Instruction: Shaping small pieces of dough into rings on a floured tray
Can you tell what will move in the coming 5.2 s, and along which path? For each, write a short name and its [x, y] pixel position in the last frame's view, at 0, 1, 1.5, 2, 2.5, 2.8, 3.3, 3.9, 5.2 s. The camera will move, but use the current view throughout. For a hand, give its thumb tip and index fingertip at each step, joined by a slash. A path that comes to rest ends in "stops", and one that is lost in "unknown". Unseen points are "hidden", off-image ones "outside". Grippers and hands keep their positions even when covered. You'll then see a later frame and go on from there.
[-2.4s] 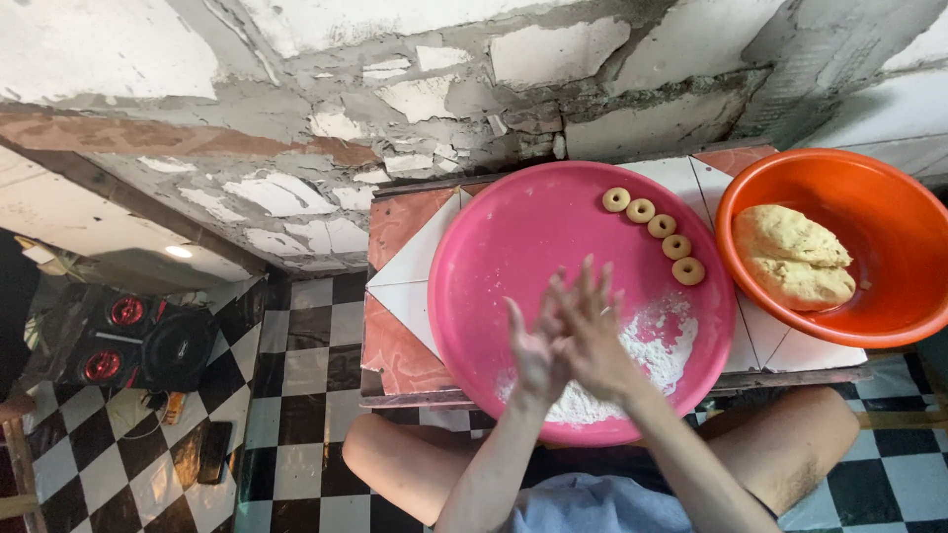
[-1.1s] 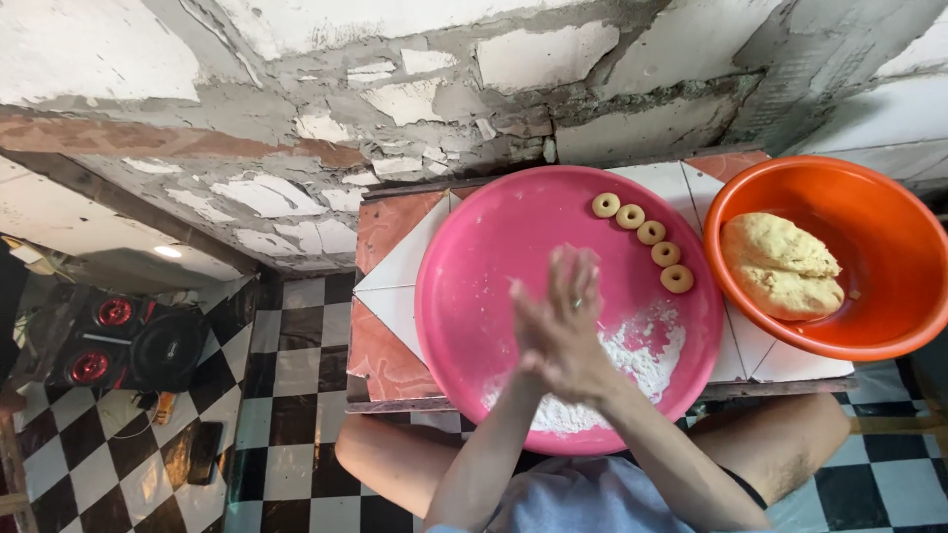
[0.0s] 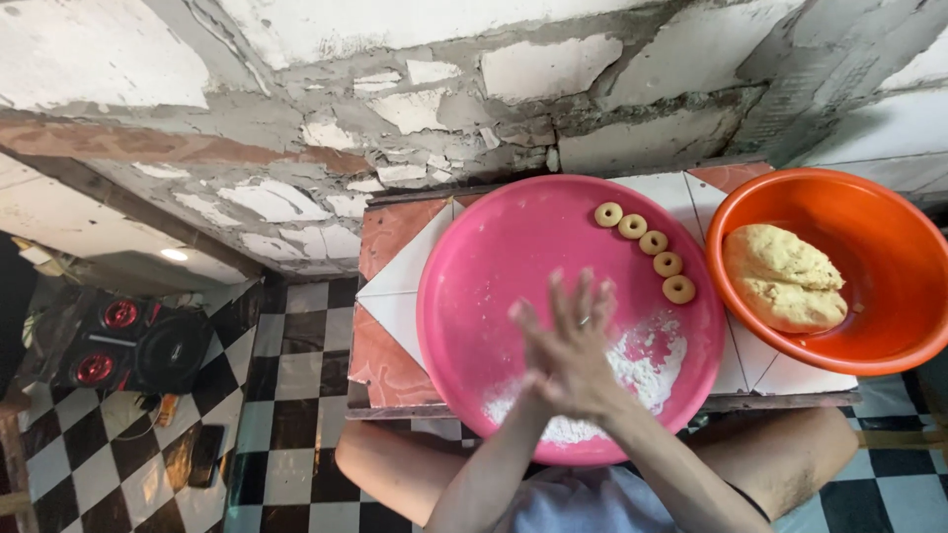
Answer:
left hand: [508, 303]/[566, 266] [575, 307]/[597, 286] [483, 306]/[546, 264] [530, 319]/[564, 274] [487, 299]/[537, 302] [471, 296]/[542, 251] [481, 294]/[546, 252] [532, 305]/[598, 277] [505, 303]/[566, 266]
right hand: [516, 382]/[508, 307] [528, 360]/[528, 294] [524, 377]/[517, 300] [514, 371]/[510, 301] [525, 359]/[528, 283] [519, 362]/[515, 288] [508, 402]/[497, 326] [543, 347]/[548, 280] [533, 366]/[534, 293]

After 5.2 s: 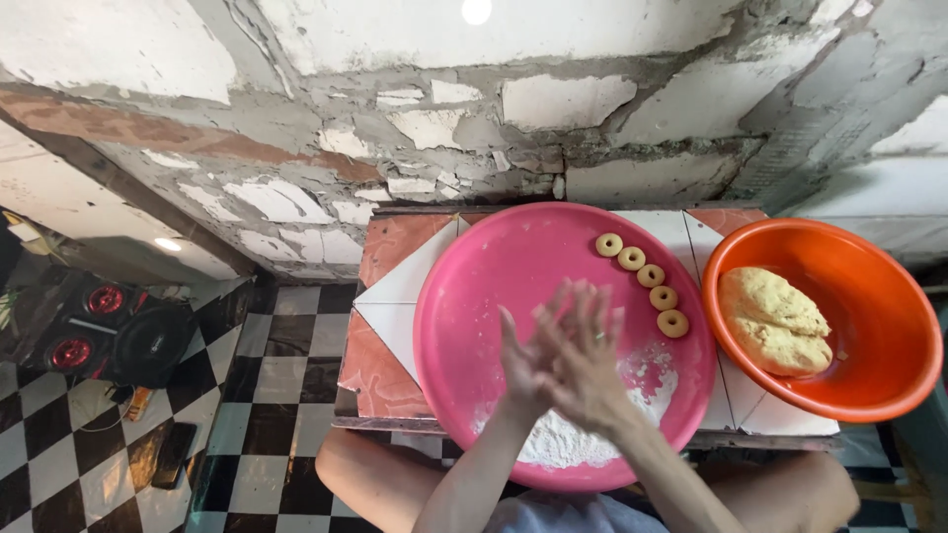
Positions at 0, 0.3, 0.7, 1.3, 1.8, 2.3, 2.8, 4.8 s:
left hand: [503, 315]/[566, 284] [538, 323]/[590, 294] [500, 306]/[569, 278] [526, 318]/[593, 285] [492, 302]/[564, 263] [531, 301]/[584, 275] [509, 306]/[581, 282] [532, 317]/[605, 296]
right hand: [528, 380]/[535, 307] [537, 362]/[548, 297] [534, 381]/[539, 306] [539, 372]/[548, 303] [520, 410]/[522, 330] [524, 366]/[527, 302] [540, 390]/[546, 315] [544, 366]/[555, 299]

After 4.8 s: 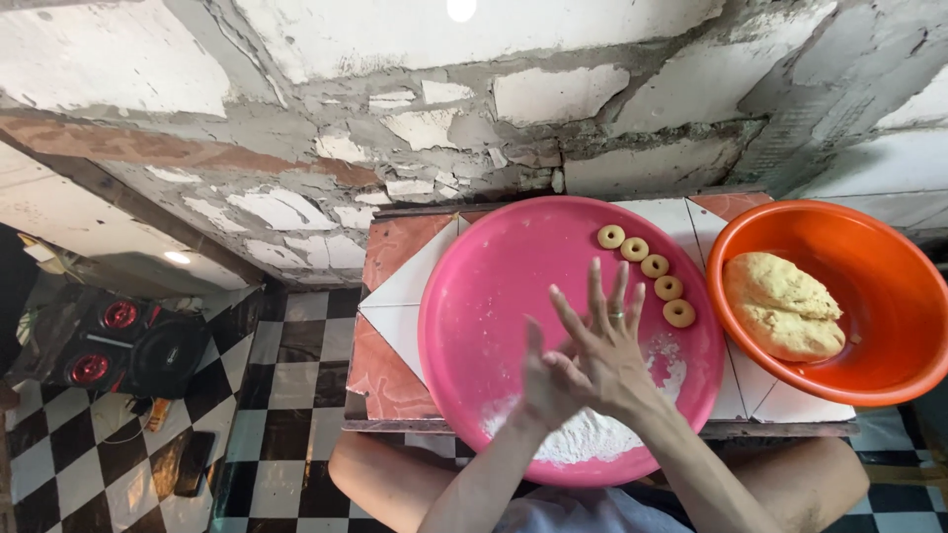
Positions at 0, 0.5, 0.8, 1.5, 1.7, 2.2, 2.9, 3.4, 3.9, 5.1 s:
left hand: [524, 312]/[595, 286] [491, 296]/[560, 265] [491, 302]/[560, 261] [490, 307]/[564, 268] [521, 324]/[598, 294] [491, 303]/[562, 272] [487, 328]/[545, 271] [477, 303]/[543, 259] [475, 301]/[541, 258] [462, 293]/[552, 268]
right hand: [538, 360]/[545, 292] [513, 400]/[500, 333] [508, 404]/[503, 336] [508, 406]/[501, 338] [526, 368]/[526, 308] [507, 415]/[488, 348] [511, 401]/[499, 335] [521, 368]/[522, 300] [502, 413]/[508, 352] [513, 392]/[502, 313]

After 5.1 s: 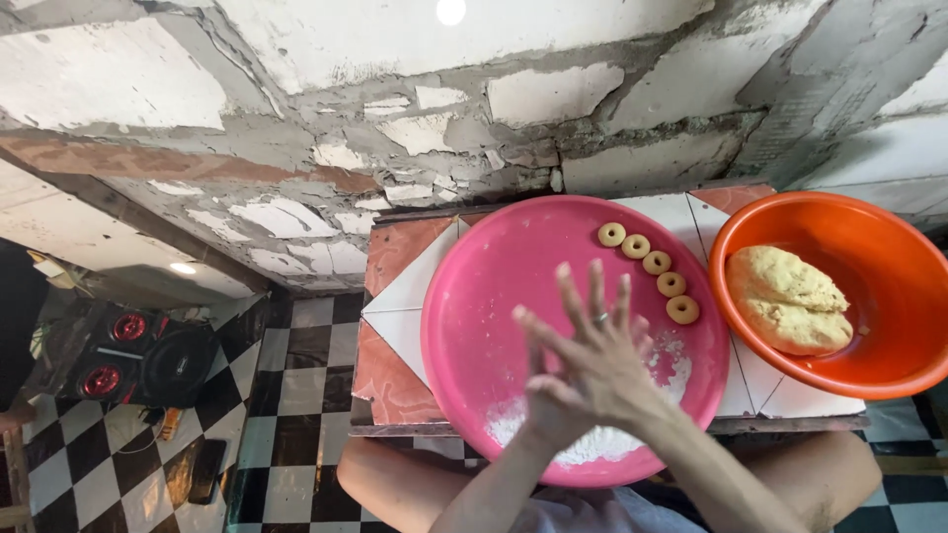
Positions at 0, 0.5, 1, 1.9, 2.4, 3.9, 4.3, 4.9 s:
left hand: [466, 297]/[555, 270] [488, 310]/[561, 267] [525, 349]/[575, 287] [511, 320]/[585, 290] [484, 314]/[558, 282] [593, 327]/[611, 301] [512, 323]/[586, 290] [491, 321]/[562, 286]
right hand: [518, 395]/[505, 316] [515, 418]/[490, 346] [528, 404]/[517, 335] [517, 406]/[511, 336] [515, 417]/[507, 347] [526, 400]/[522, 327] [525, 392]/[521, 315] [509, 396]/[500, 330]

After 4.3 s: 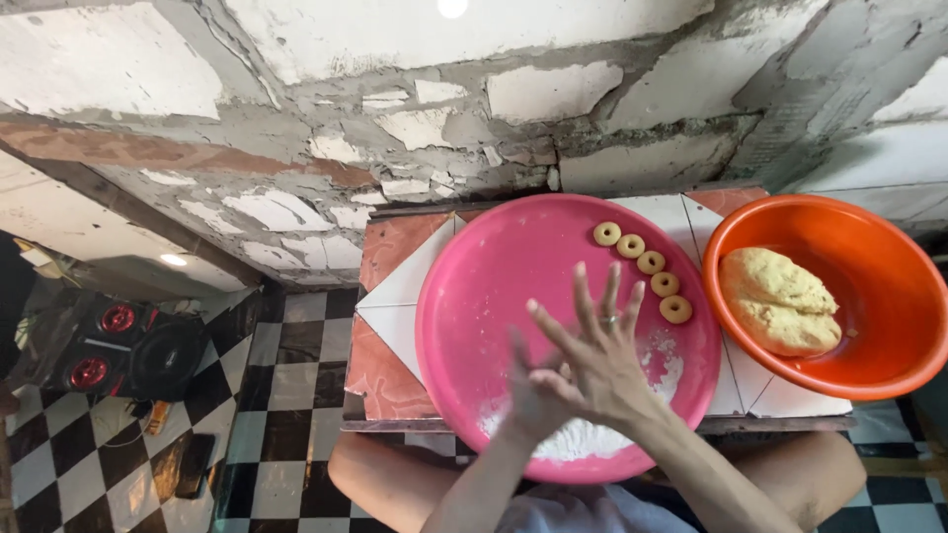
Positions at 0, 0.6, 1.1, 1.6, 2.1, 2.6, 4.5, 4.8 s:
left hand: [509, 318]/[584, 286] [488, 317]/[560, 282] [471, 340]/[528, 282] [479, 322]/[546, 289] [469, 297]/[523, 263] [484, 293]/[526, 273] [495, 369]/[531, 298] [492, 333]/[546, 285]
right hand: [521, 388]/[518, 311] [505, 391]/[497, 325] [497, 421]/[489, 344] [513, 382]/[494, 306] [584, 313]/[576, 283] [555, 355]/[556, 324] [509, 417]/[495, 345] [513, 404]/[502, 332]

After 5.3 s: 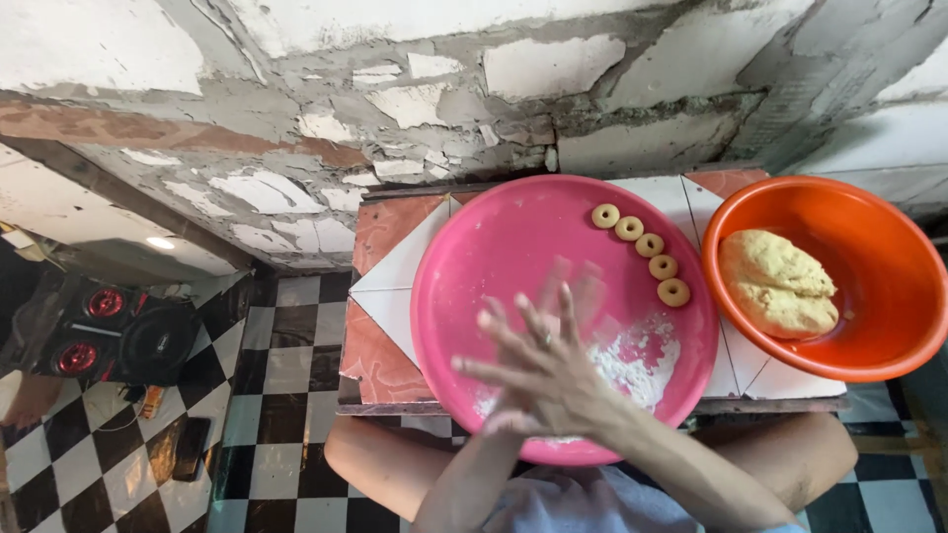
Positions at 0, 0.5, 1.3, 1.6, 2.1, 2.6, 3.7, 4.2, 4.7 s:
small dough ball: hidden hidden [525, 307] [559, 315] [568, 321] [538, 323] [529, 316] [538, 322] [540, 340]
left hand: [489, 329]/[528, 258] [477, 306]/[553, 267] [477, 277]/[532, 251] [493, 281]/[540, 252] [549, 314]/[547, 286] [521, 295]/[542, 284] [510, 291]/[534, 295] [527, 297]/[552, 287] [541, 324]/[534, 265]
right hand: [489, 424]/[466, 348] [508, 394]/[496, 320] [615, 298]/[585, 270] [605, 313]/[564, 292] [590, 327]/[570, 297] [557, 340]/[556, 315] [559, 341]/[555, 337] [561, 330]/[561, 326] [626, 324]/[599, 272]

